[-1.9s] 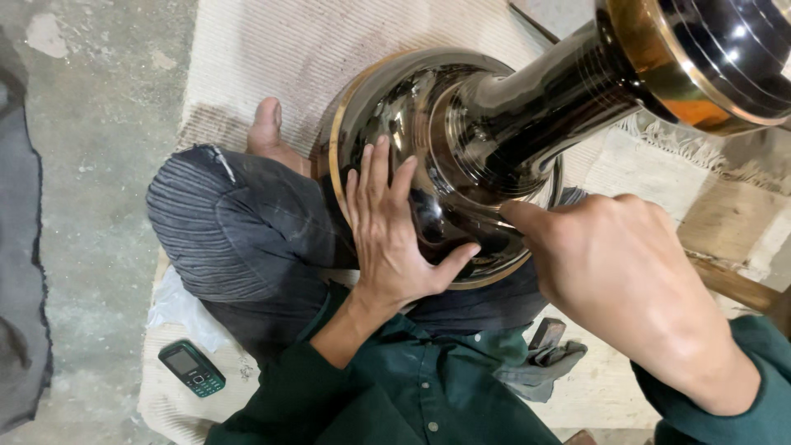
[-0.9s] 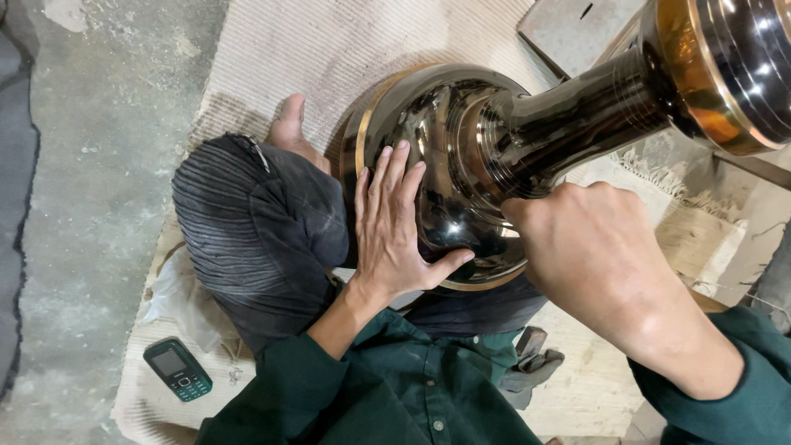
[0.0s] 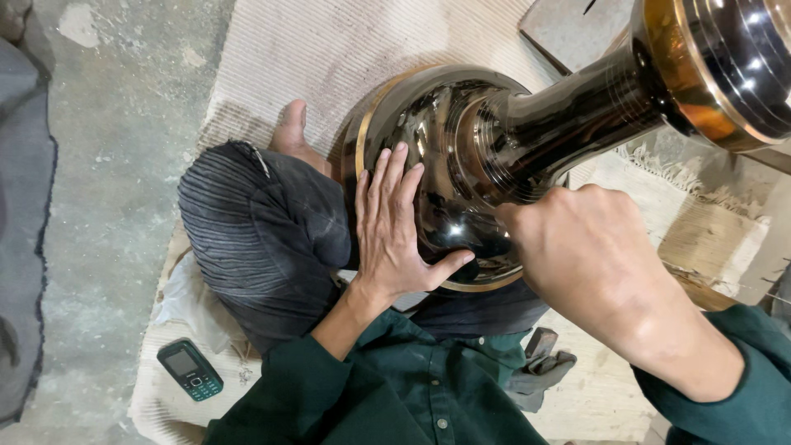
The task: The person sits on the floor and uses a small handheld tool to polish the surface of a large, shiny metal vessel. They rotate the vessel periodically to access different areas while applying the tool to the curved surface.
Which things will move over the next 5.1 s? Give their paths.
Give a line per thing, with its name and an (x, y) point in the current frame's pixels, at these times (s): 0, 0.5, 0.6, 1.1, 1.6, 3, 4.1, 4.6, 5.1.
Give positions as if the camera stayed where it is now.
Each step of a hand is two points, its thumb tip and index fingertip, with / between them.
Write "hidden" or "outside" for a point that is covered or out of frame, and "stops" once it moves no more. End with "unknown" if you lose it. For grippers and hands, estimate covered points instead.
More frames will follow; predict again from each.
large shiny dark metal vase with brass bands: (531, 138) (524, 145) (524, 145) (527, 159) (497, 179) (465, 251) (486, 183) (492, 164) (485, 156)
black metal divider compass: hidden (560, 246) (594, 254) (544, 284) hidden hidden hidden hidden (530, 306)
left hand: (473, 253)/(414, 162) (451, 216)/(423, 137) (459, 194)/(450, 118) (613, 178)/(650, 75) (604, 296)/(606, 204) outside/(611, 416) (584, 307)/(585, 231) (619, 255)/(642, 156) (624, 143)/(613, 62)
right hand: (536, 230)/(508, 212) (564, 262)/(557, 228) (581, 266)/(590, 234) (517, 282)/(538, 300) (508, 270)/(513, 273) (510, 272)/(507, 265) (499, 269)/(502, 281) (505, 269)/(518, 288) (495, 297)/(515, 315)

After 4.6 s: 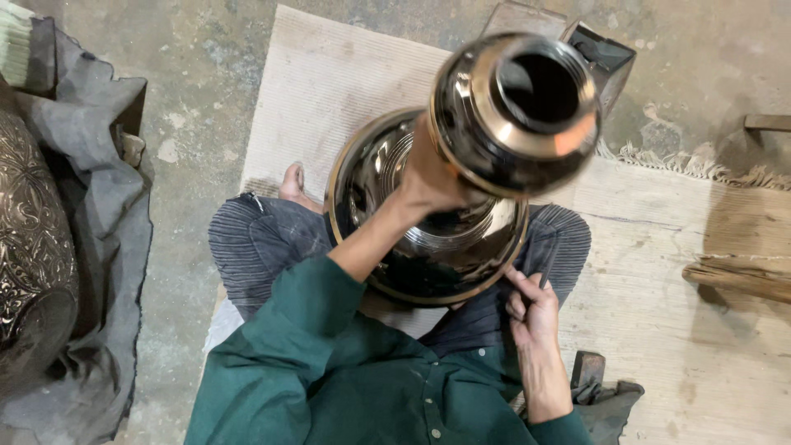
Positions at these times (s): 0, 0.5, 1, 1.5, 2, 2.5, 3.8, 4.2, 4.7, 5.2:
large shiny dark metal vase with brass bands: (457, 173) (452, 169) (459, 164) (448, 161) (452, 153) (443, 146) stops
black metal divider compass: hidden (545, 302) (433, 337) (566, 275) (511, 291) (499, 276) (456, 164) (449, 157) (449, 153) (456, 155)
left hand: (514, 188)/(491, 108) (509, 112)/(488, 66) (485, 129)/(498, 89) (506, 114)/(489, 74) (474, 119)/(494, 81) (466, 276)/(477, 250) (438, 202)/(444, 186) (436, 196)/(439, 169) stops
right hand: (518, 274)/(536, 290) (507, 298)/(532, 315) (411, 359)/(442, 371) (533, 273)/(553, 291) (511, 295)/(516, 310) (501, 284)/(483, 278) (468, 209)/(468, 187) (460, 202)/(463, 183) stops

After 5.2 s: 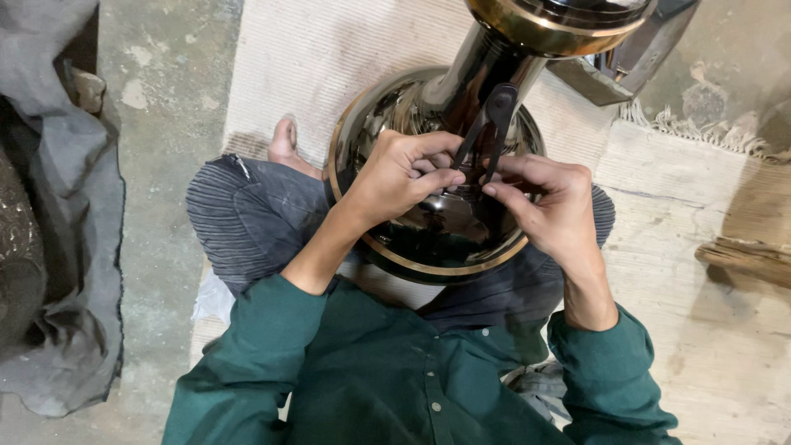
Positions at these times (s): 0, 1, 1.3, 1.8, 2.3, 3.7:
black metal divider compass: (488, 130) (501, 138) (498, 138) (494, 135) (491, 122) (506, 133)
left hand: (462, 177)/(471, 152) (467, 178)/(481, 151) (466, 178)/(479, 152) (464, 179)/(477, 155) (481, 173)/(486, 153) (491, 181)/(499, 163)
right hand: (491, 186)/(494, 164) (486, 192)/(499, 178) (485, 191)/(498, 176) (487, 187)/(496, 169) (510, 176)/(510, 157) (509, 185)/(510, 164)

